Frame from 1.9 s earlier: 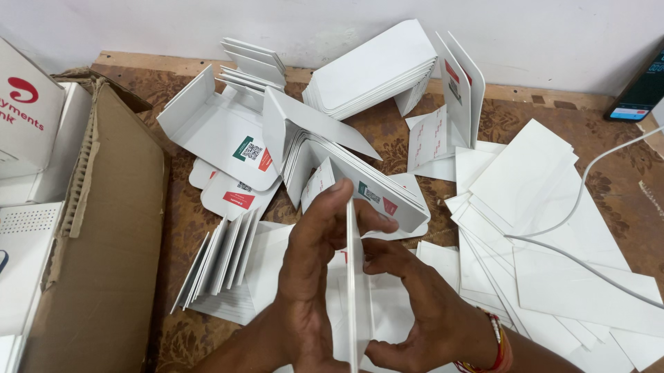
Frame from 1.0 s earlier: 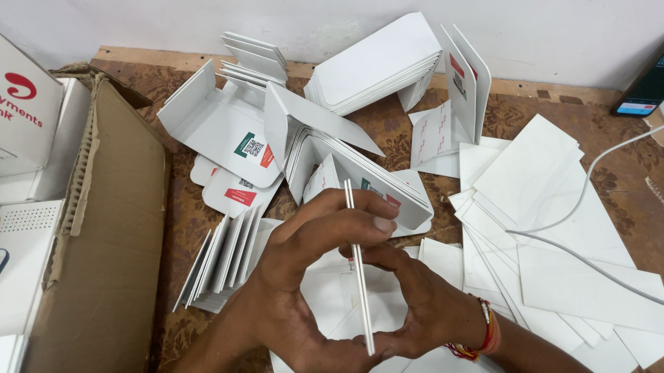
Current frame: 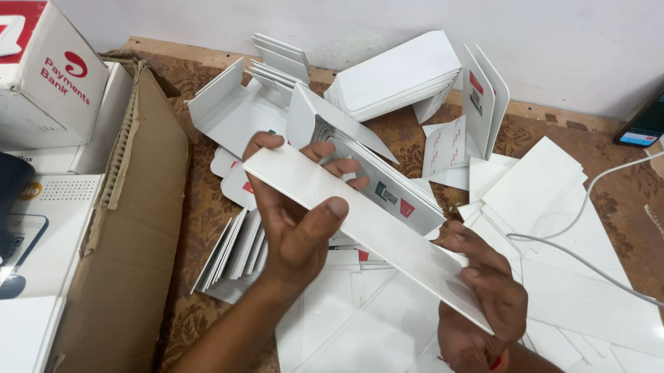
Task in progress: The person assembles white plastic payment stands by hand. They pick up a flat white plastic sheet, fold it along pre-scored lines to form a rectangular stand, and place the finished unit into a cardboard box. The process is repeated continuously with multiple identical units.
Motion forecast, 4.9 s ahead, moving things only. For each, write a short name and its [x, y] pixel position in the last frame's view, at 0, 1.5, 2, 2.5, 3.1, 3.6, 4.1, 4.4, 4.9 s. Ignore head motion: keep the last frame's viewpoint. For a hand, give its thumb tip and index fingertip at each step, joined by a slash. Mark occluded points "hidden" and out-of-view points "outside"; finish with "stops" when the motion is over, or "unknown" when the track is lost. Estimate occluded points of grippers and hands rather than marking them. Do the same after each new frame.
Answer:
white plastic sheets: [365, 228] [357, 229] [384, 222] [447, 258] [439, 244] [363, 242] [359, 258] [354, 231] [79, 298]
left hand: [338, 203]/[282, 135] [392, 252]/[343, 127] [420, 292]/[319, 125] [394, 349]/[403, 224] [334, 307]/[339, 204] [267, 281]/[302, 191] [269, 301]/[319, 202] [203, 219]/[230, 98] [180, 111]/[202, 113]
right hand: [488, 362]/[473, 269] [396, 352]/[383, 260] [405, 338]/[396, 246] [516, 304]/[508, 179] [559, 264]/[525, 220] [435, 297]/[445, 242] [412, 310]/[405, 248] [399, 295]/[403, 233] [167, 372]/[120, 289]

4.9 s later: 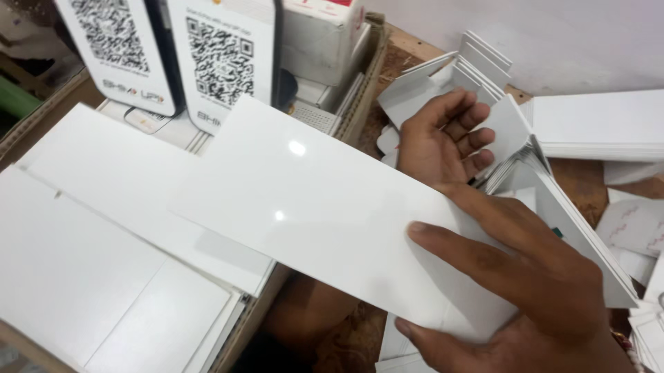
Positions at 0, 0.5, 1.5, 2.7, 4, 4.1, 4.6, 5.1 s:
white plastic sheets: [337, 218] [152, 179] [148, 178] [203, 227] stops
white plastic sheets: hidden hidden hidden outside [537, 321] [558, 289] [596, 257] [554, 143]
left hand: [455, 91]/[469, 100] [469, 96]/[487, 106] [488, 101]/[509, 109] [582, 203]/[579, 208] [640, 224]/[634, 224] [638, 217]/[640, 233] outside [599, 180]/[569, 83]
right hand: [411, 322]/[416, 232] [140, 281]/[152, 178] [144, 284]/[170, 180] outside/[547, 315] [629, 347]/[635, 337] [650, 332]/[644, 325] [624, 331]/[588, 323] outside/[507, 349]

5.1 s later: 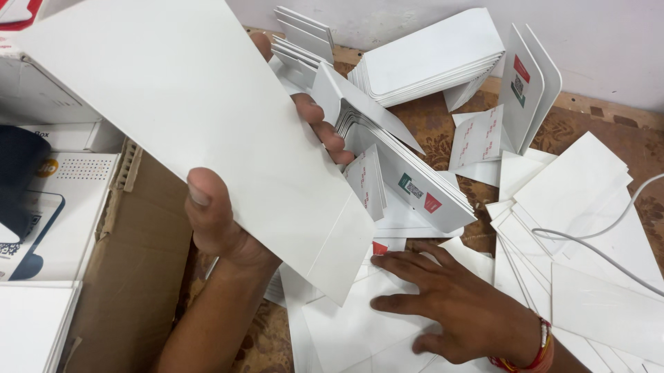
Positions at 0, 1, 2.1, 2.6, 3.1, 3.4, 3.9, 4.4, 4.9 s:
white plastic sheets: [223, 140] [403, 199] [390, 236] [398, 233] [378, 219] [393, 223] [365, 189] [220, 215] outside
left hand: [210, 187]/[261, 56] [402, 318]/[402, 156] [427, 290]/[335, 135] [405, 216]/[319, 124] [397, 238]/[314, 129] [406, 258]/[320, 108] [331, 272]/[225, 73] [96, 105]/[164, 48] [138, 96]/[188, 64]
right hand: [418, 351]/[376, 309] [485, 315]/[475, 254] [425, 326]/[417, 246] [529, 352]/[469, 266] [450, 330]/[423, 249] [438, 329]/[422, 256] [438, 330]/[418, 258] outside/[238, 292] outside

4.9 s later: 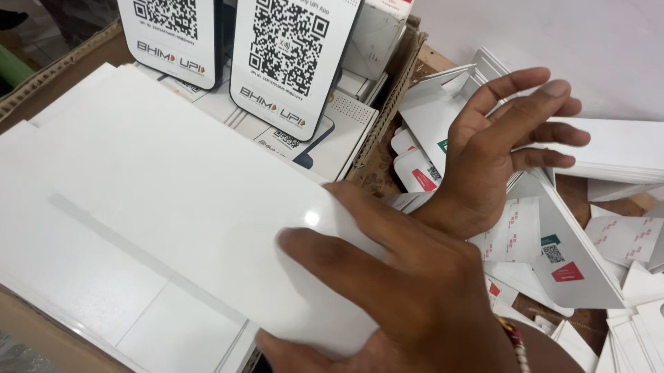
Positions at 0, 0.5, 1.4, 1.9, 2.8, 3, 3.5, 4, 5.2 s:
white plastic sheets: [197, 212] [140, 214] [104, 250] [105, 255] [137, 276] [137, 276] [137, 276] hidden hidden
smudged white plastic sheets: hidden hidden hidden hidden hidden hidden outside outside [553, 310]
left hand: [544, 98]/[539, 87] [521, 100]/[521, 87] [525, 107]/[534, 99] [527, 112]/[534, 103] [547, 128]/[546, 117] [564, 136]/[561, 121] [608, 183]/[605, 165] [623, 216]/[615, 201] outside/[662, 287]
right hand: [270, 334]/[294, 239] [164, 331]/[184, 240] [83, 371]/[139, 268] outside/[158, 282] [334, 350]/[345, 345] [415, 365]/[451, 364] outside/[535, 339] outside/[545, 314] outside

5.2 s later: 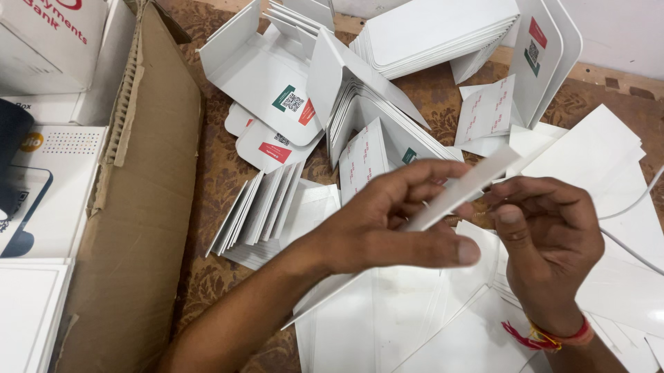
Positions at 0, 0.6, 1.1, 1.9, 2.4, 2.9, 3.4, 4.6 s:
smudged white plastic sheets: [415, 226] [372, 208] [436, 260] [401, 234] [355, 230] [403, 226] [367, 217] [272, 210]
left hand: [463, 256]/[462, 176] [422, 194]/[425, 139] [449, 305]/[476, 205] [484, 337]/[371, 156] [416, 251]/[335, 125] [434, 227]/[316, 106] [387, 216]/[327, 135] outside
right hand: [495, 213]/[513, 188] [398, 296]/[409, 237] [462, 283]/[538, 245] [401, 341]/[403, 252] [459, 351]/[434, 247] [468, 295]/[476, 268] [443, 321]/[428, 259] [313, 367]/[293, 273]

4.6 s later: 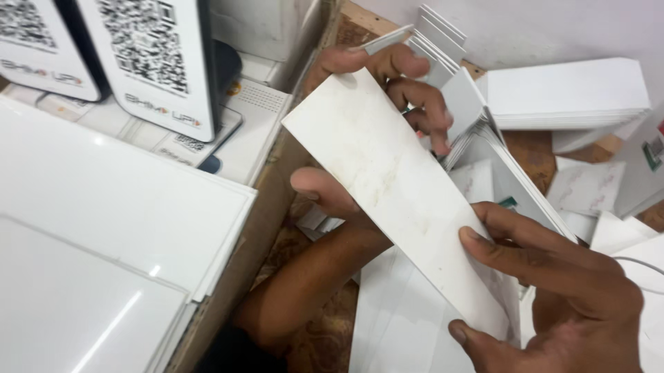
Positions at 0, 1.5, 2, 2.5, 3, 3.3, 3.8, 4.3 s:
smudged white plastic sheets: [399, 197] [56, 176] [168, 215] stops
white plastic sheets: hidden hidden hidden [433, 325] [433, 325] [433, 325] [503, 347] [416, 219]
left hand: [300, 189]/[366, 66] [370, 53]/[391, 49] [367, 39]/[387, 53] [419, 64]/[435, 71] [569, 177]/[563, 175] [589, 244]/[578, 221] [609, 356]/[594, 263] [572, 170]/[565, 134]
right hand: [457, 325]/[473, 241] [28, 281]/[29, 194] outside/[8, 145] [421, 275]/[442, 218] [481, 341]/[495, 274] [472, 328]/[489, 271] [609, 301]/[625, 279] [467, 310]/[485, 262]

